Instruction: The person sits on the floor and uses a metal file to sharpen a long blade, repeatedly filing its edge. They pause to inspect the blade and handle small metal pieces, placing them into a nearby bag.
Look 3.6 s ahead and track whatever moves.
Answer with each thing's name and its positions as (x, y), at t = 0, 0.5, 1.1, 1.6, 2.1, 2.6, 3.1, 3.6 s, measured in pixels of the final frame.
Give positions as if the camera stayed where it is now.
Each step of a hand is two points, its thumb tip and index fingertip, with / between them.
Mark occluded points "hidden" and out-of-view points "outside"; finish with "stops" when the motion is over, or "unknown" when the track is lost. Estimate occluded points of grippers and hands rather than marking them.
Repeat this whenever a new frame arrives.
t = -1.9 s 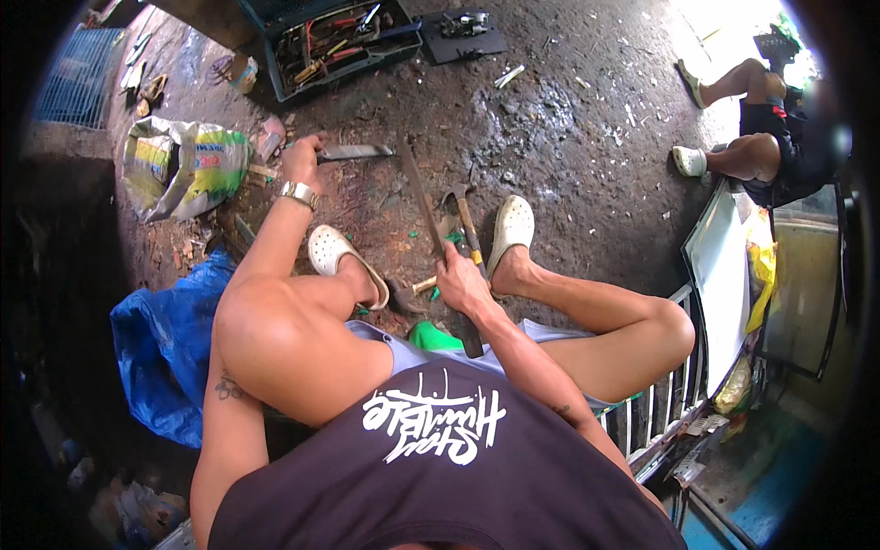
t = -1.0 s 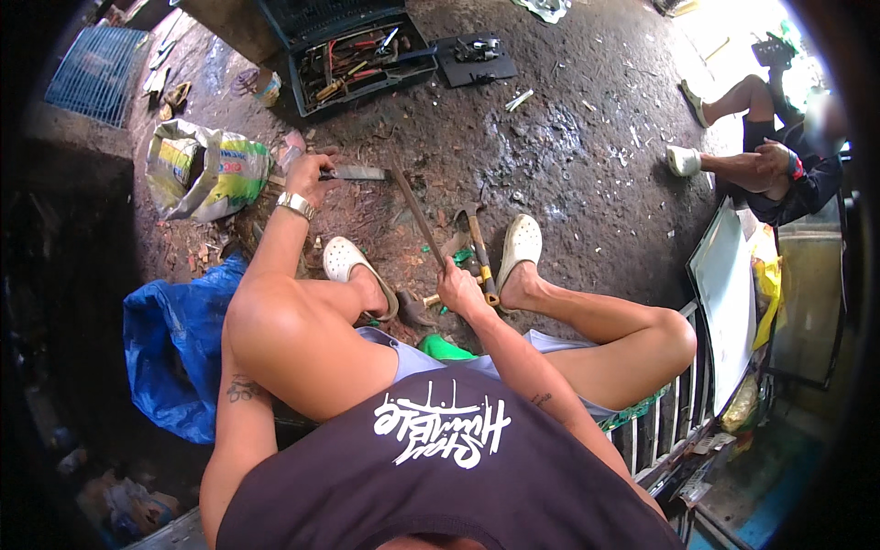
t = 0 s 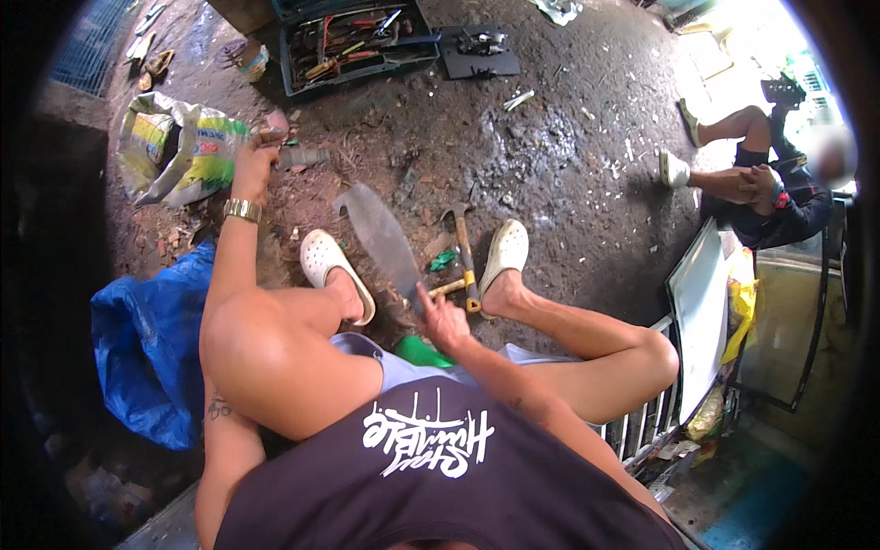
long flat silver metal strip: (289, 158) (291, 152) (283, 184) (304, 211) (290, 218) stops
dark ribbed flexible strip: (408, 184) (402, 168) (431, 146) (451, 196) (369, 206) (362, 199) (361, 196) (354, 190)
left hand: (273, 154)/(280, 139) (288, 132)/(288, 127) (242, 195)/(245, 189) (288, 250)/(278, 243) (348, 220)/(355, 202) (330, 199)/(330, 188) (308, 193)/(310, 184) (267, 193)/(268, 187)
right hand: (421, 318)/(422, 283) (424, 193)/(410, 158) (444, 174)/(450, 161) (449, 211)/(461, 190) (368, 228)/(374, 203) (414, 214)/(411, 194) (437, 206)/(434, 186) (477, 198)/(474, 179)

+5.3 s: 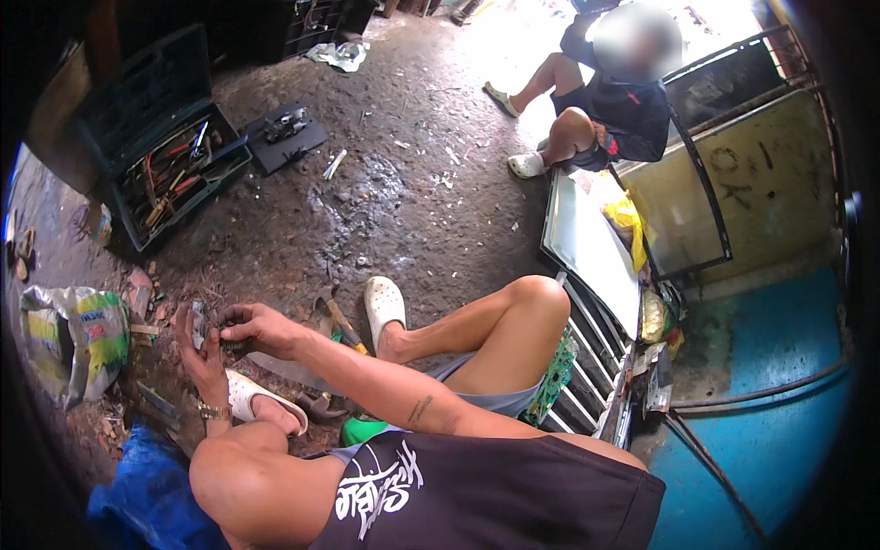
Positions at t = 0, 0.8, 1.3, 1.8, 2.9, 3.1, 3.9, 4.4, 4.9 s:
dark ribbed flexible strip: (201, 324) (224, 318) (226, 324) (233, 323) (241, 310) (250, 314) (248, 322) (250, 324) (243, 346)
left hand: (207, 328)/(188, 310) (241, 329)/(221, 306) (231, 328)/(224, 315) (232, 329)/(228, 316) (216, 330)/(216, 314) (215, 318)/(242, 312) (246, 339)/(228, 310) (237, 332)/(236, 318) (229, 355)/(240, 335)
right hand: (223, 335)/(213, 323) (232, 312)/(230, 305) (245, 313)/(231, 297) (244, 324)/(245, 309) (247, 317)/(248, 288) (259, 323)/(246, 298) (256, 337)/(250, 313) (258, 330)/(256, 318) (251, 357)/(226, 329)

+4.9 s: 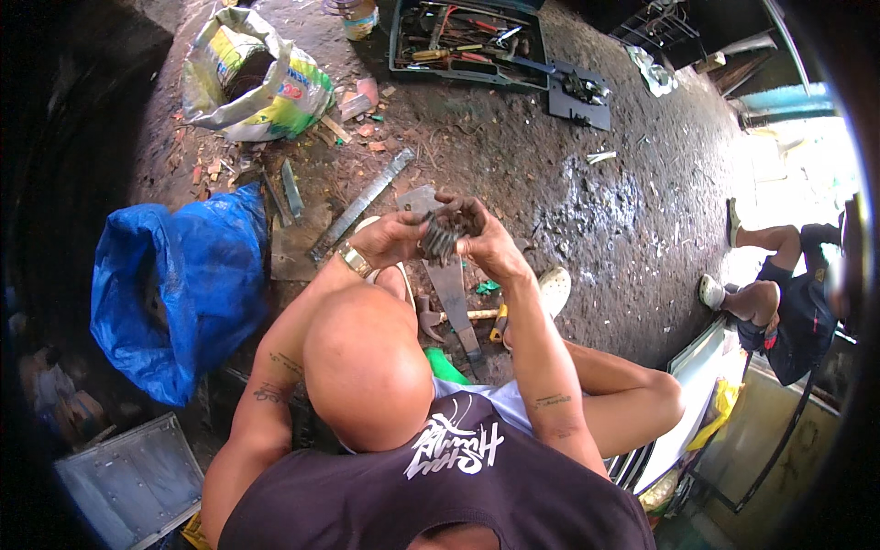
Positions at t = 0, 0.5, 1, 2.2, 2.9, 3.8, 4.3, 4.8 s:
dark ribbed flexible strip: (444, 231) (467, 217) (506, 210) (502, 251) (493, 236) (488, 235) (514, 226) (581, 153)
white, green and yellow printed sack: (254, 80) (254, 80) (254, 80) (262, 78) (260, 92) stops
left hand: (422, 225)/(443, 219) (435, 200)/(448, 210) (320, 170)/(334, 176) (252, 120)/(245, 118) (239, 91)/(228, 81) (194, 138)/(183, 136) (188, 127)/(181, 128) (200, 136)/(188, 136)
right hand: (453, 250)/(441, 205) (453, 232)/(465, 201) (495, 211)/(499, 198) (490, 251)/(498, 236) (472, 232)/(485, 225) (489, 209)/(483, 214) (530, 206)/(522, 200) (597, 154)/(613, 128)

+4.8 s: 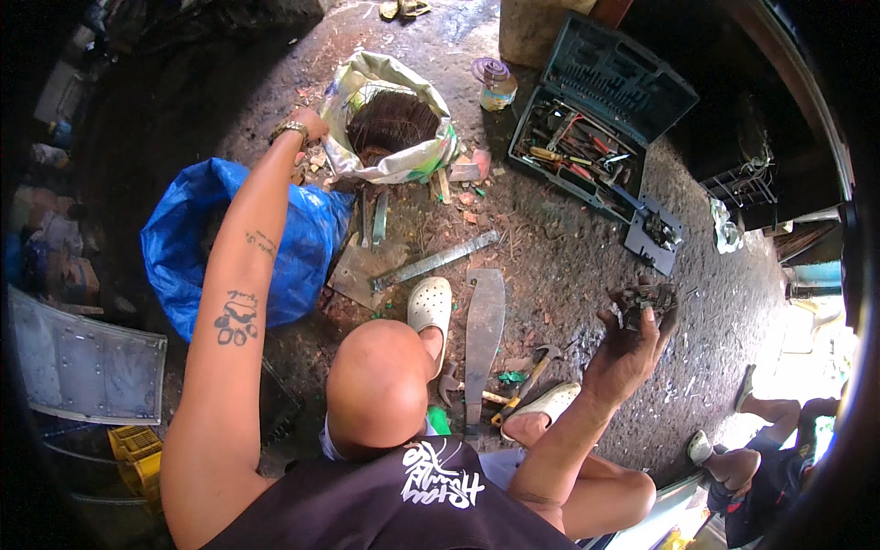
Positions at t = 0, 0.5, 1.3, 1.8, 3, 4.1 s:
broad machete blade: (483, 337) (483, 337) (483, 337) (483, 337) (483, 337) (540, 342)
long flat silver metal strip: (435, 260) (435, 260) (435, 260) (435, 260) (469, 243) (535, 189)
dark ribbed flexible strip: (638, 305) (463, 97) hidden hidden hidden hidden
white, green and yellow printed sack: (389, 120) (388, 124) (379, 129) (392, 159) (374, 130) (374, 130)
left hand: (321, 128)/(310, 121) (320, 151)/(312, 149) (330, 148)/(312, 153) (344, 203)/(338, 229) (468, 247)/(460, 227) (564, 145)/(554, 158)
right hand: (650, 312)/(670, 292) (580, 153)/(596, 139) (508, 269)/(511, 251) (372, 225)/(372, 217) (482, 362)/(508, 359) (508, 383)/(515, 372)

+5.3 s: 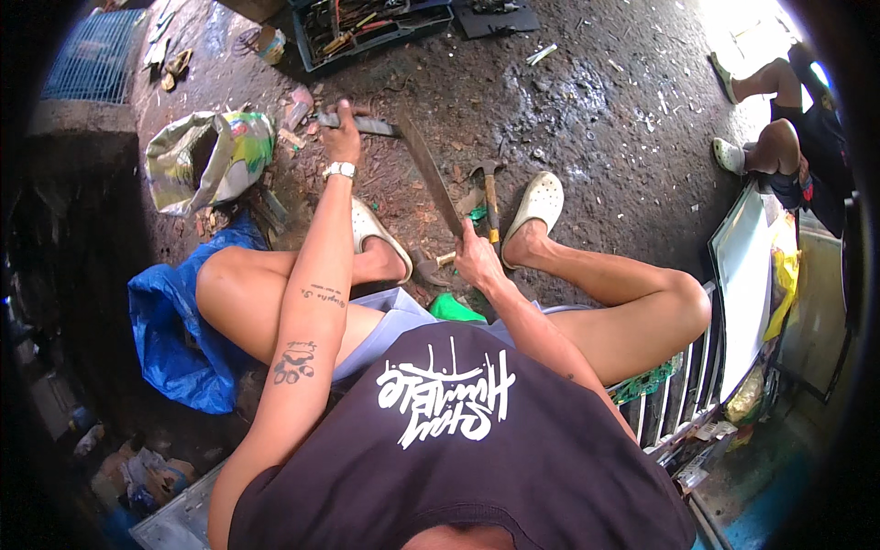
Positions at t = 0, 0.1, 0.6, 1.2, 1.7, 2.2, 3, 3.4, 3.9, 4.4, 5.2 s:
broad machete blade: (436, 186) (439, 178) (440, 144) (445, 120) (427, 139) (431, 163) (444, 114) (429, 141) (441, 158) (444, 144) (439, 159)
long flat silver metal strip: (357, 124) (360, 124) (365, 118) (364, 117) (368, 114) (367, 112) (359, 118) (369, 115) (381, 117) (387, 123) (382, 127)
left hand: (344, 98)/(360, 110) (343, 97)/(358, 108) (348, 92)/(355, 106) (347, 89)/(355, 103) (355, 84)/(357, 100) (353, 82)/(363, 97) (342, 90)/(353, 107) (356, 87)/(365, 105) (373, 88)/(385, 108) (379, 99)/(388, 117) (373, 103)/(380, 119)
right hand: (457, 236)/(465, 221) (460, 231)/(468, 217) (458, 223)/(464, 208) (452, 216)/(459, 205) (446, 218)/(454, 205) (452, 218)/(461, 213) (452, 208)/(458, 197) (455, 221)/(463, 213) (469, 226)/(479, 212) (468, 224)/(478, 211) (462, 227)/(469, 213)

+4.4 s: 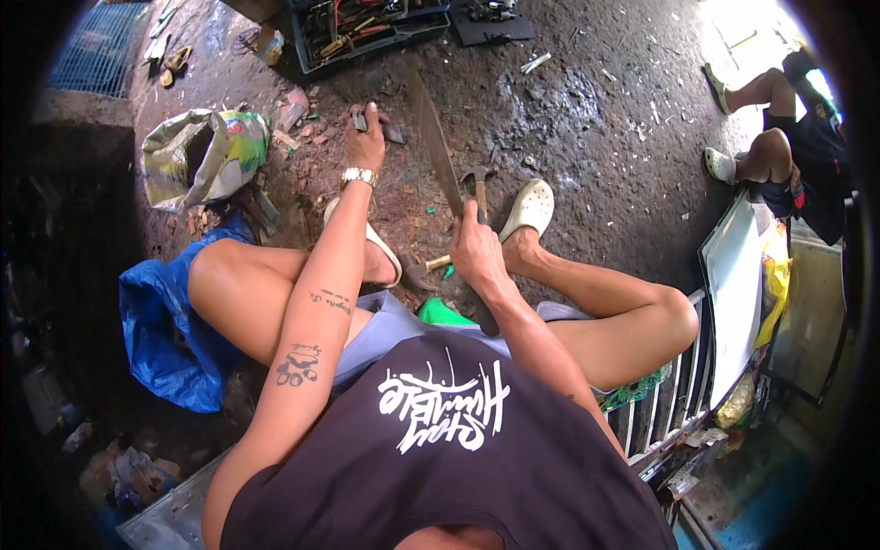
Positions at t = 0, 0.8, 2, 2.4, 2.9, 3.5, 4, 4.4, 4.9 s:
broad machete blade: (436, 148) (430, 163) (463, 141) (419, 164) (414, 184) stops
long flat silver metal strip: (381, 126) (376, 131) (346, 131) (323, 105) (550, 103) (712, 506) hidden hidden hidden
small dark scrap piece: hidden hidden hidden hidden hidden hidden (591, 393) (775, 289) (444, 155)
left hand: (374, 103)/(382, 121) (367, 106)/(374, 123) (325, 103)/(331, 109) (242, 118)/(258, 105) (413, 39)/(468, 41) (512, 82)/(520, 68) outside (351, 87)/(367, 7) (262, 176)/(264, 104)
right hand: (458, 228)/(468, 215) (452, 232)/(459, 218) (463, 218)/(478, 205) (424, 235)/(436, 226) (561, 159)/(541, 140) (697, 531)/(699, 517) (598, 394)/(592, 393) (767, 281)/(771, 271) (445, 163)/(448, 147)

